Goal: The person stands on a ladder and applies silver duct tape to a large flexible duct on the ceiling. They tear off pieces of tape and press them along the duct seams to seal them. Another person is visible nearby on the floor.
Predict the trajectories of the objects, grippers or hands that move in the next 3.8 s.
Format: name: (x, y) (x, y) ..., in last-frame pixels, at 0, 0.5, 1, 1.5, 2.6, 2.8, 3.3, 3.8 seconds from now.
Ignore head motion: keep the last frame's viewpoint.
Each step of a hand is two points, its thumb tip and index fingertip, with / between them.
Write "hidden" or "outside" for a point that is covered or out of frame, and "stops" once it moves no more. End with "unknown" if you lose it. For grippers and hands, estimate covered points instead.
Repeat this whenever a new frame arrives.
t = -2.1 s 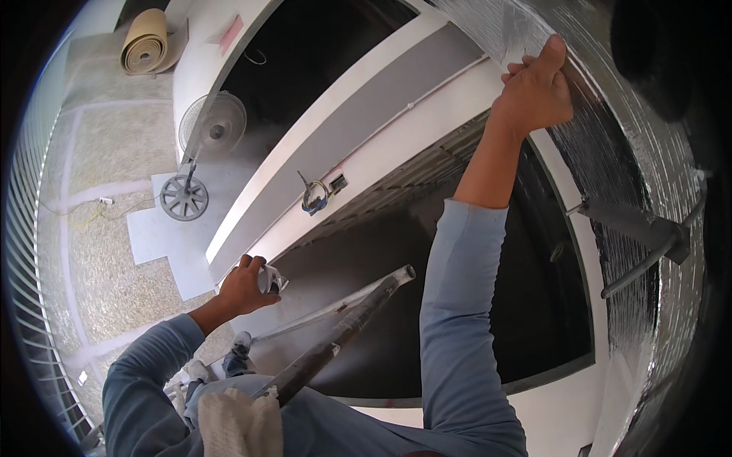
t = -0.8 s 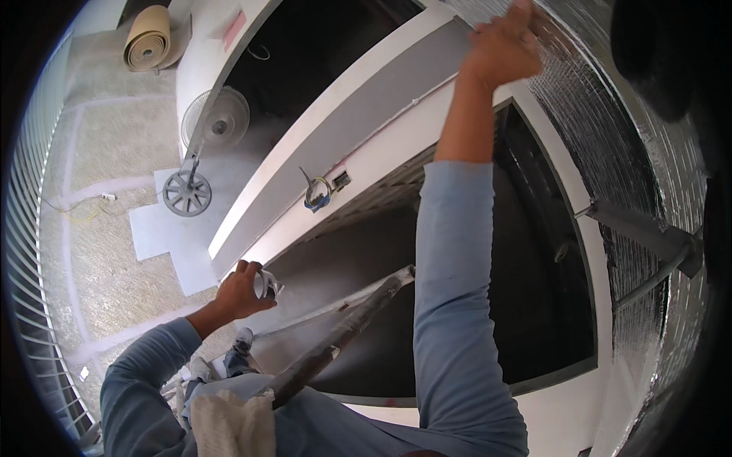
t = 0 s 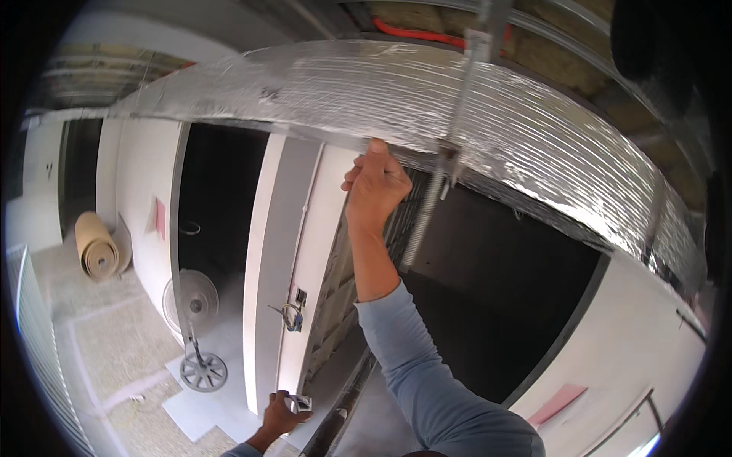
roll of silver foil tape: (300, 403) (301, 404) (309, 408) (304, 410) (306, 418) (304, 417) stops
left hand: (311, 417)/(285, 394) (313, 417)/(289, 393) (321, 421)/(298, 399) (315, 421)/(293, 400) (317, 428)/(294, 407) stops
right hand: (375, 142)/(356, 161) (434, 156)/(401, 174) (477, 149)/(415, 167) (402, 163)/(392, 174) (412, 180)/(430, 173) (412, 179)/(422, 173) (425, 212)/(450, 190) (432, 207)/(459, 173)

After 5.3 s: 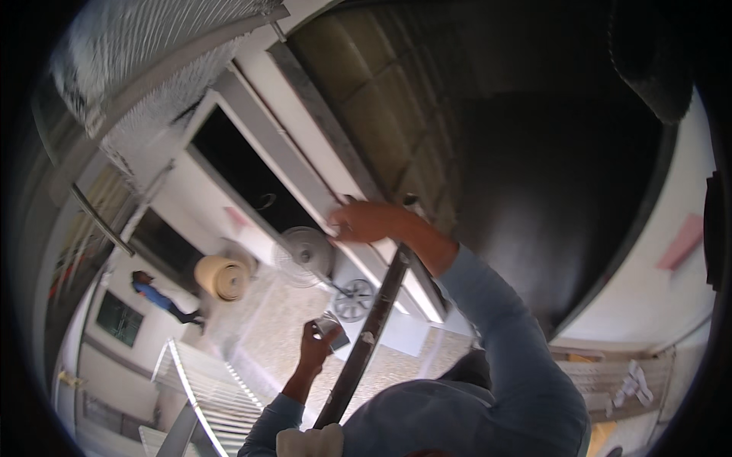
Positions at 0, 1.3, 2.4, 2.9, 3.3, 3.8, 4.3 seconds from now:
roll of silver foil tape: (331, 332) (307, 353) (330, 363) (330, 355) (324, 338) (327, 350) (330, 361)
left hand: (338, 328)/(323, 321) (323, 343)/(292, 358) (344, 360)/(324, 370) (341, 355)/(337, 357) (343, 349)/(341, 348) (338, 353)/(317, 348) (350, 358)/(324, 371)
right hand: (332, 246)/(333, 230) (391, 333)/(377, 313) (409, 327)/(372, 317) (281, 41)/(236, 22) unknown

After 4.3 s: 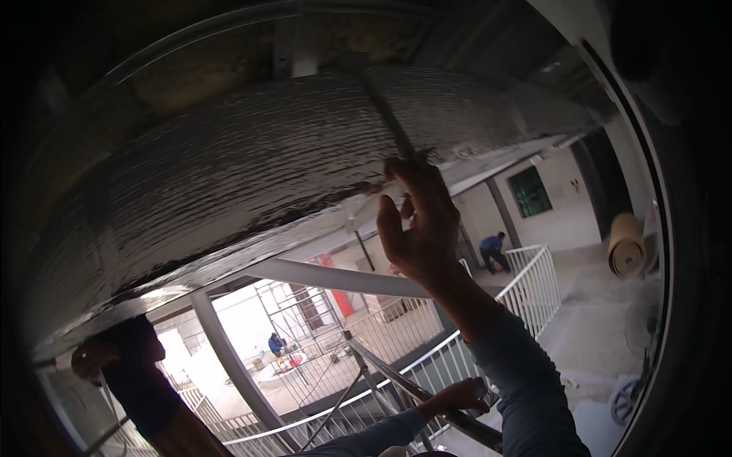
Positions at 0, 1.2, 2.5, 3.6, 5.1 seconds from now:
roll of silver foil tape: (486, 396) (410, 354) (339, 415) (356, 388) (375, 425)
left hand: (483, 411)/(481, 393) (417, 345)/(408, 351) (339, 410)/(335, 407) (385, 403)/(329, 377) (398, 436)/(363, 405)
right hand: (386, 201)/(387, 163) (441, 302)/(444, 309) (418, 396)/(413, 373) (378, 363)/(371, 359) (383, 418)/(374, 407)

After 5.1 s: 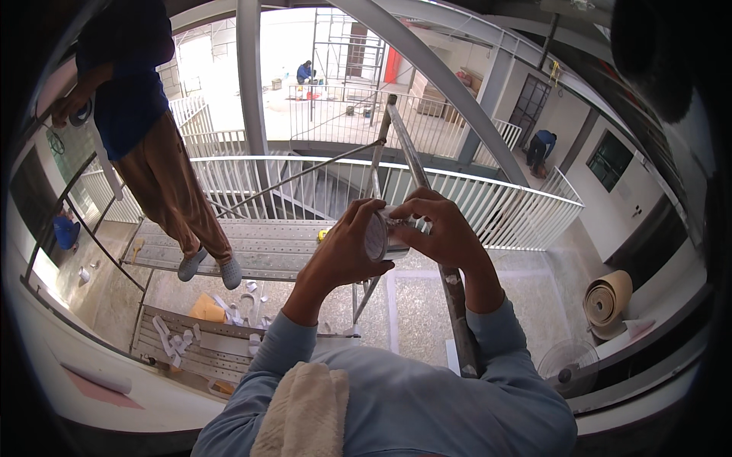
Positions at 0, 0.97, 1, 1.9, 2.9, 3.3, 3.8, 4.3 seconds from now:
roll of silver foil tape: (379, 235) (383, 252) (384, 252) (390, 231) (382, 199) (359, 177) hidden hidden
left hand: (390, 264)/(383, 202) (389, 275)/(374, 230) (389, 274)/(375, 231) (369, 216)/(393, 229) (388, 244)/(367, 206) (356, 246)/(320, 210) unknown
right hand: (394, 236)/(394, 214) (400, 226)/(400, 219) (400, 226)/(400, 219) (406, 185)/(404, 185) (426, 156)/(427, 139) (484, 139)/(492, 110) unknown

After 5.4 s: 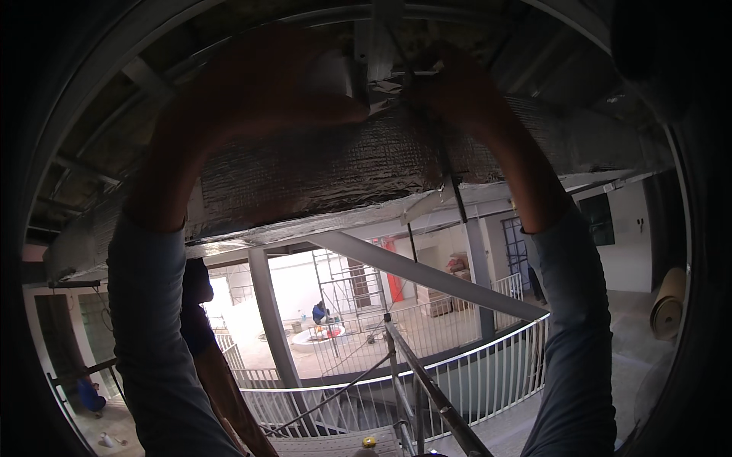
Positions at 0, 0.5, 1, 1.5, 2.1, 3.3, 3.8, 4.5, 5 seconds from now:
roll of silver foil tape: (334, 78) (344, 60) (344, 66) (343, 63) (337, 66) (327, 67) (337, 55) (301, 68) (294, 67)
left hand: (345, 120)/(332, 50) (383, 87)/(345, 64) (386, 86)/(349, 49) (388, 87)/(352, 55) (385, 89)/(347, 64) (369, 87)/(338, 64) (363, 82)/(370, 9) (273, 79)/(247, 55) (286, 102)/(270, 39)
right hand: (408, 84)/(419, 67) (405, 87)/(425, 65) (404, 83)/(421, 61) (421, 82)/(442, 62) (396, 162)/(408, 96) (424, 129)/(405, 95) (366, 81)/(360, 29) (337, 94)/(325, 48) (327, 92)/(312, 47)

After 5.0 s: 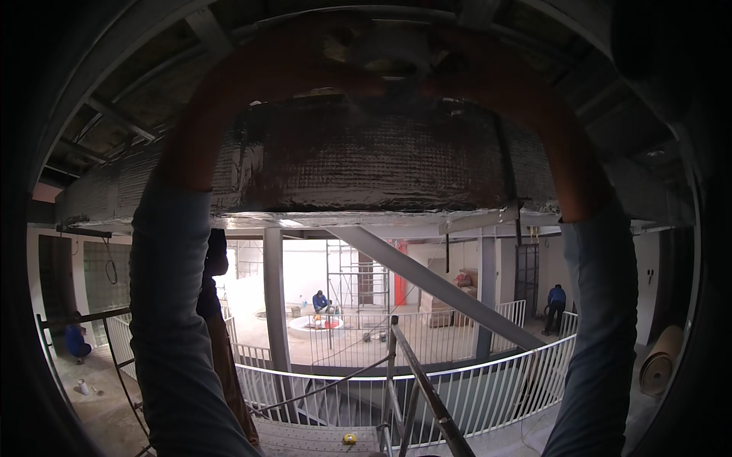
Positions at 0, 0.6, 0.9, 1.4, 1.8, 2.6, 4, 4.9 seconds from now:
roll of silver foil tape: (385, 59) (391, 64) (381, 64) (375, 65) (379, 67) (384, 65) (351, 49) (343, 62)
left hand: (371, 92)/(359, 24) (363, 73)/(353, 53) (342, 60)/(340, 46) (343, 53)/(337, 30) (341, 56)/(330, 37) (348, 50)/(341, 32) (324, 40)/(319, 36) (307, 58)/(305, 45)
right hand: (420, 94)/(407, 45) (426, 82)/(413, 44) (422, 77)/(412, 47) (416, 50)/(409, 36) (419, 32)/(413, 30) (453, 23)/(445, 31) (438, 125)/(429, 81) (395, 155)/(405, 90)

